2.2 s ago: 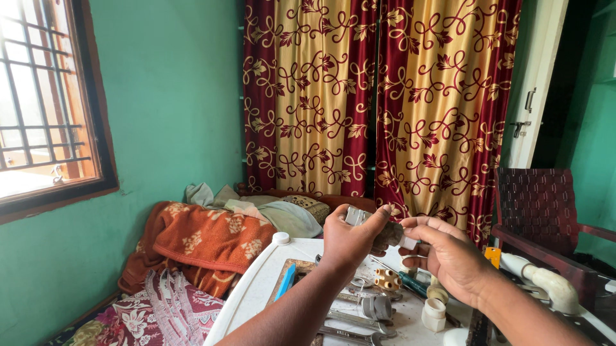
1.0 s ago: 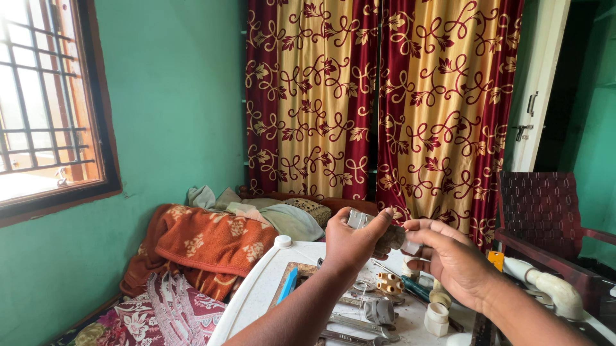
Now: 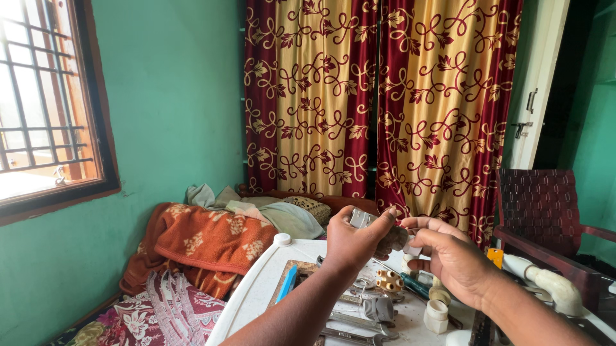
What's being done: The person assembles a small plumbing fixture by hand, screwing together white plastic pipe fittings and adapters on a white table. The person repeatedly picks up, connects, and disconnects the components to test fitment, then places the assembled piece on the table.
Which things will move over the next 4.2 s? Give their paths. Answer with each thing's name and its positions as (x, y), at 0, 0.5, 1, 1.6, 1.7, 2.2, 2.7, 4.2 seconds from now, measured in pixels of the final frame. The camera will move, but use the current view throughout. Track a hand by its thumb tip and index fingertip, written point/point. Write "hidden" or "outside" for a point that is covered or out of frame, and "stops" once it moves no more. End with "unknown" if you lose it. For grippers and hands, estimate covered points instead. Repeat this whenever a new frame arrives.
right hand: (415, 237)/(403, 227) (418, 226)/(405, 231) (415, 237)/(404, 226) (418, 230)/(406, 231) (417, 233)/(406, 230) (418, 221)/(404, 232) (416, 230)/(405, 229) (418, 228)/(407, 228)

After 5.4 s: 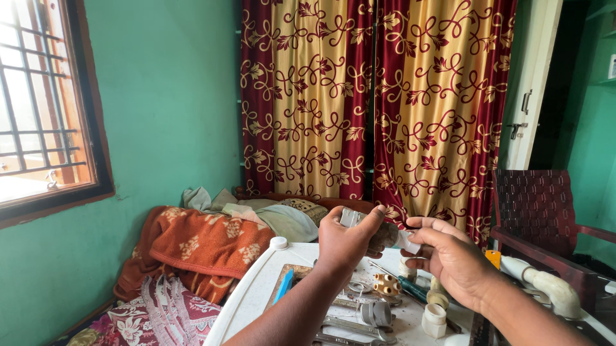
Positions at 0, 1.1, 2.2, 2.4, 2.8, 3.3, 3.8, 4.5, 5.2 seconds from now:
metal tee valve with white adapter: (373, 230) (318, 211) hidden hidden (301, 244) stops
white threaded plastic fitting: (408, 241) (418, 240) (424, 243) (422, 235) (406, 238) (397, 238) (397, 237) (392, 240) (389, 243)
left hand: (381, 208)/(372, 211) (339, 224)/(311, 213) (320, 236)/(289, 220) (321, 219)/(296, 201) (398, 265)/(390, 227) (396, 250)/(388, 230) (394, 249)/(388, 228) (383, 250)/(388, 228) (388, 251)/(391, 240)
right hand: (417, 234)/(408, 224) (410, 241)/(416, 233) (421, 247)/(419, 228) (420, 239)/(418, 222) (407, 243)/(405, 231) (405, 239)/(405, 227) (407, 229)/(405, 232) (399, 256)/(400, 238) (395, 263)/(398, 240)

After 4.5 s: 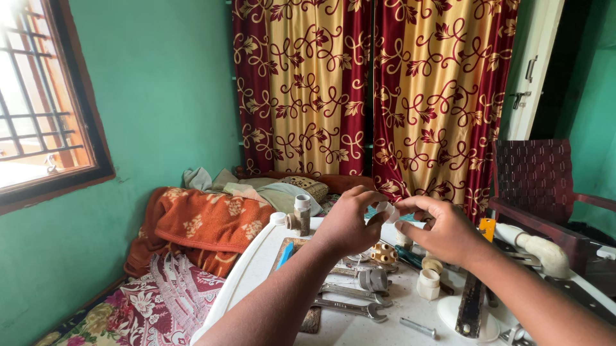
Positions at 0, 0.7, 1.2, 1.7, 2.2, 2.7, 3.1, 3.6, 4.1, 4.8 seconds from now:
white threaded plastic fitting: (388, 211) (385, 215) (368, 188) (266, 184) (197, 330) outside hidden hidden hidden hidden
blue chisel: (286, 254) (286, 254) (286, 254) (286, 254) (286, 254) (286, 254) (286, 254) (286, 254) (286, 254) (274, 281)
left hand: (380, 222)/(384, 200) (384, 222)/(388, 212) (364, 185)/(376, 177) (262, 177)/(260, 170) (159, 322)/(156, 319) outside outside outside (199, 271)/(182, 270) (286, 263)/(265, 257)
right hand: (396, 227)/(396, 210) (392, 234)/(394, 212) (396, 227)/(396, 215) (400, 227)/(402, 215) (427, 222)/(428, 210) (410, 223)/(412, 209) (402, 220)/(401, 209) (396, 226)/(395, 213) (394, 226)/(394, 211) (389, 230)/(389, 215)

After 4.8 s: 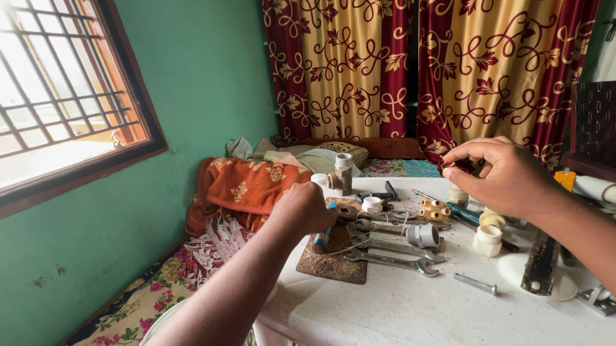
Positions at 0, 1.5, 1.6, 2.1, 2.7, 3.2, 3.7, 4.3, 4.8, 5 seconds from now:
blue chisel: (324, 231) (256, 178) (232, 196) (200, 301) (218, 339) hidden hidden hidden hidden hidden
left hand: (335, 214)/(314, 210) (268, 161)/(268, 174) (248, 182)/(245, 197) (204, 293)/(194, 298) (217, 337)/(214, 329) outside/(223, 343) (220, 345)/(219, 341) (220, 339)/(216, 337) (216, 333)/(209, 332) (210, 313)/(199, 314)
right hand: (447, 176)/(447, 160) (458, 169)/(461, 151) (457, 167)/(460, 150) (458, 165)/(460, 150) (451, 170)/(451, 157) (448, 178)/(450, 164) stops

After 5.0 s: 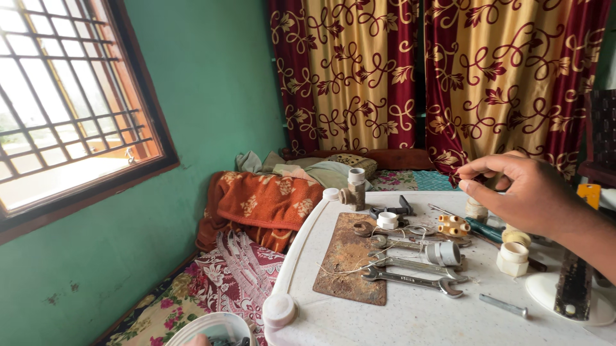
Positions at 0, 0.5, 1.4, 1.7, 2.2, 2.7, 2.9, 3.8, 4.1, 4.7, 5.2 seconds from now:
white plastic cap nut: (387, 220) (387, 220) (393, 223) (396, 209) (403, 182) hidden hidden hidden hidden hidden hidden
left hand: (222, 329)/(212, 330) (321, 198)/(309, 206) (391, 222)/(386, 219) (386, 212)/(385, 213) (399, 172)/(385, 184) (232, 291)/(226, 294) (213, 332)/(208, 336) (207, 333)/(203, 339) (206, 328)/(200, 334) (355, 195)/(340, 207) (386, 217)/(387, 222)
right hand: (460, 190)/(463, 176) (465, 187)/(468, 172) (474, 185)/(476, 171) (476, 185)/(478, 170) (476, 184)/(479, 168) (475, 180)/(476, 166) (469, 181)/(472, 169) (464, 187)/(464, 172) (461, 186)/(459, 170) stops

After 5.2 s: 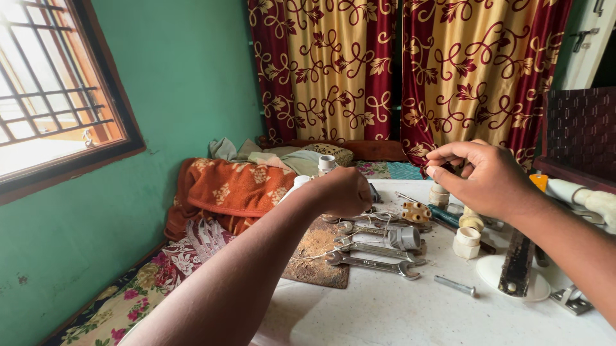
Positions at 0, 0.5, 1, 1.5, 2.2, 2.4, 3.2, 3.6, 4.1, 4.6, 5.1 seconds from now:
white string: (352, 235) (352, 235) (351, 230) (353, 220) (349, 204) (332, 203) (155, 200) (171, 305) (174, 338) hidden hidden
left hand: (361, 204)/(362, 208) (356, 215)/(354, 211) (355, 217)/(358, 212) (355, 179)/(354, 178) (349, 145)/(346, 142) (331, 123)/(332, 119) (160, 136)/(156, 132) (173, 265)/(173, 264) (171, 304)/(166, 305) (274, 187)/(266, 172) (338, 167)/(318, 159)
right hand: (432, 176)/(430, 161) (433, 177)/(431, 163) (435, 176)/(434, 161) (435, 176)/(435, 161) (435, 177)/(437, 163) (435, 177)/(440, 163) (447, 173)/(447, 159) (444, 174)/(444, 160) (441, 174)/(440, 159) (433, 176)/(437, 165) (432, 175)/(436, 166)

